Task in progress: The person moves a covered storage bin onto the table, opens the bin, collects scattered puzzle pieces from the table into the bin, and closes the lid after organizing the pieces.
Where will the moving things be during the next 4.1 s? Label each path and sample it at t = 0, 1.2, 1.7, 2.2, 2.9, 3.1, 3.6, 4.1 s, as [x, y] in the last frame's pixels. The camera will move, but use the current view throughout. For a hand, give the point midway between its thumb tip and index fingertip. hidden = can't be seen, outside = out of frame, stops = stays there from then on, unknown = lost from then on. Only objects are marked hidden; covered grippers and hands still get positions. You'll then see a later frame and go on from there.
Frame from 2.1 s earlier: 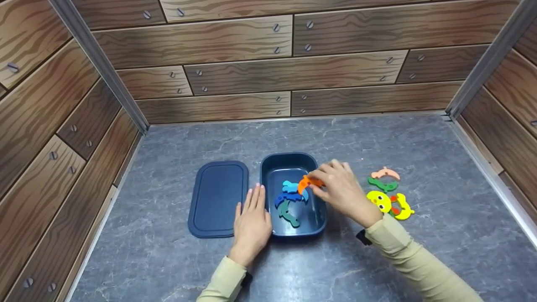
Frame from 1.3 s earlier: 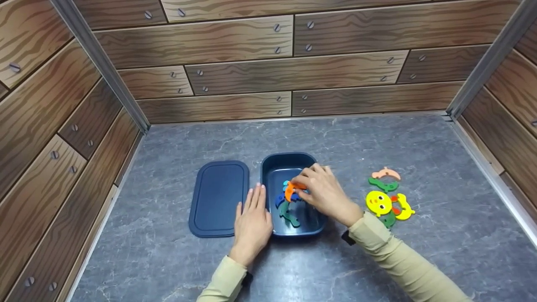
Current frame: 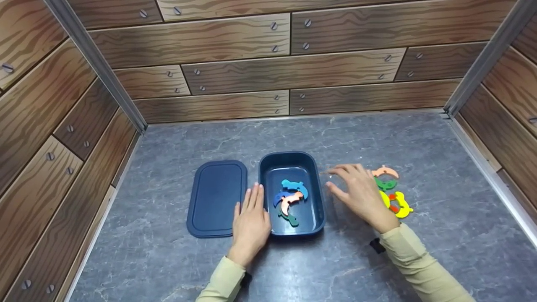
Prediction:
bright green curved puzzle piece: [384, 185] [384, 185] [376, 181] [375, 181] [375, 180] [376, 179] [373, 176] [362, 171]
right hand: [333, 182] [374, 179] [380, 186] [379, 185] [379, 183] [377, 183] [372, 179] [362, 174]

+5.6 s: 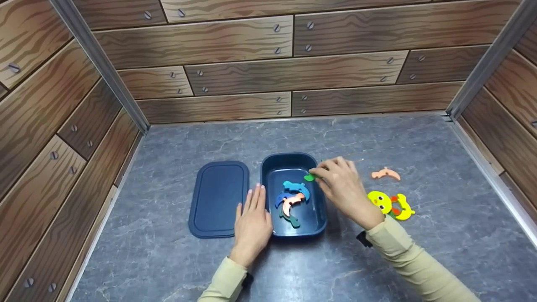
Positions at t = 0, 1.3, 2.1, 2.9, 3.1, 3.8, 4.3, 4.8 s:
bright green curved puzzle piece: [312, 178] [297, 196] stops
right hand: [319, 180] [303, 188] [335, 177] [366, 167] [373, 166] [384, 172] [385, 174] [384, 178]

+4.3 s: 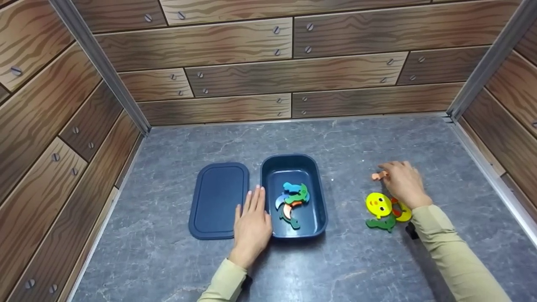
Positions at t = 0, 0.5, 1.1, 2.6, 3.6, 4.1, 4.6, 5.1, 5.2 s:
peach curved puzzle piece: [383, 174] [379, 175] [378, 175] [350, 165] [321, 167] [304, 174] [293, 182] [288, 187] [288, 196]
right hand: [385, 175] [384, 180] [383, 180] [357, 172] [330, 173] [314, 181] [305, 187] [299, 190] [299, 190]

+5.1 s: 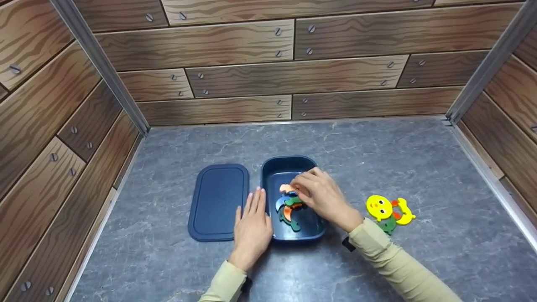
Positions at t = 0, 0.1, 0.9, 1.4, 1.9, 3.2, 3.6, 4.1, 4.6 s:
yellow face puzzle piece: [379, 206] [379, 206] [379, 206] [379, 206] [379, 206] [377, 207] [377, 207] [374, 204] [368, 198]
right hand: [300, 192] [299, 192] [318, 191] [342, 190] [361, 195] [376, 209] [376, 208] [373, 206] [365, 200]

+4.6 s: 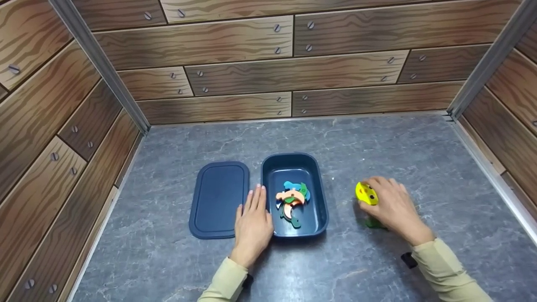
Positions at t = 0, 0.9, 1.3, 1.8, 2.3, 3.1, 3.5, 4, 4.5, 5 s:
yellow face puzzle piece: [368, 194] [352, 182] [343, 177] [333, 174] [321, 173] [304, 182] [296, 186] [291, 194] stops
right hand: [365, 196] [351, 185] [343, 181] [333, 178] [321, 179] [302, 188] [297, 192] [296, 191] [316, 186] [342, 187]

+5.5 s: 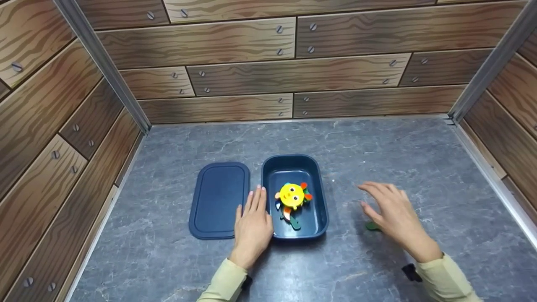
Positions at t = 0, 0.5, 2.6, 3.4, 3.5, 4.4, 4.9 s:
dark green curved puzzle piece: [373, 226] [373, 226] [376, 225] [364, 202] [363, 200] [354, 190] [340, 185]
right hand: [364, 198] [376, 214] [373, 223] [365, 205] [364, 204] [353, 189] [341, 184]

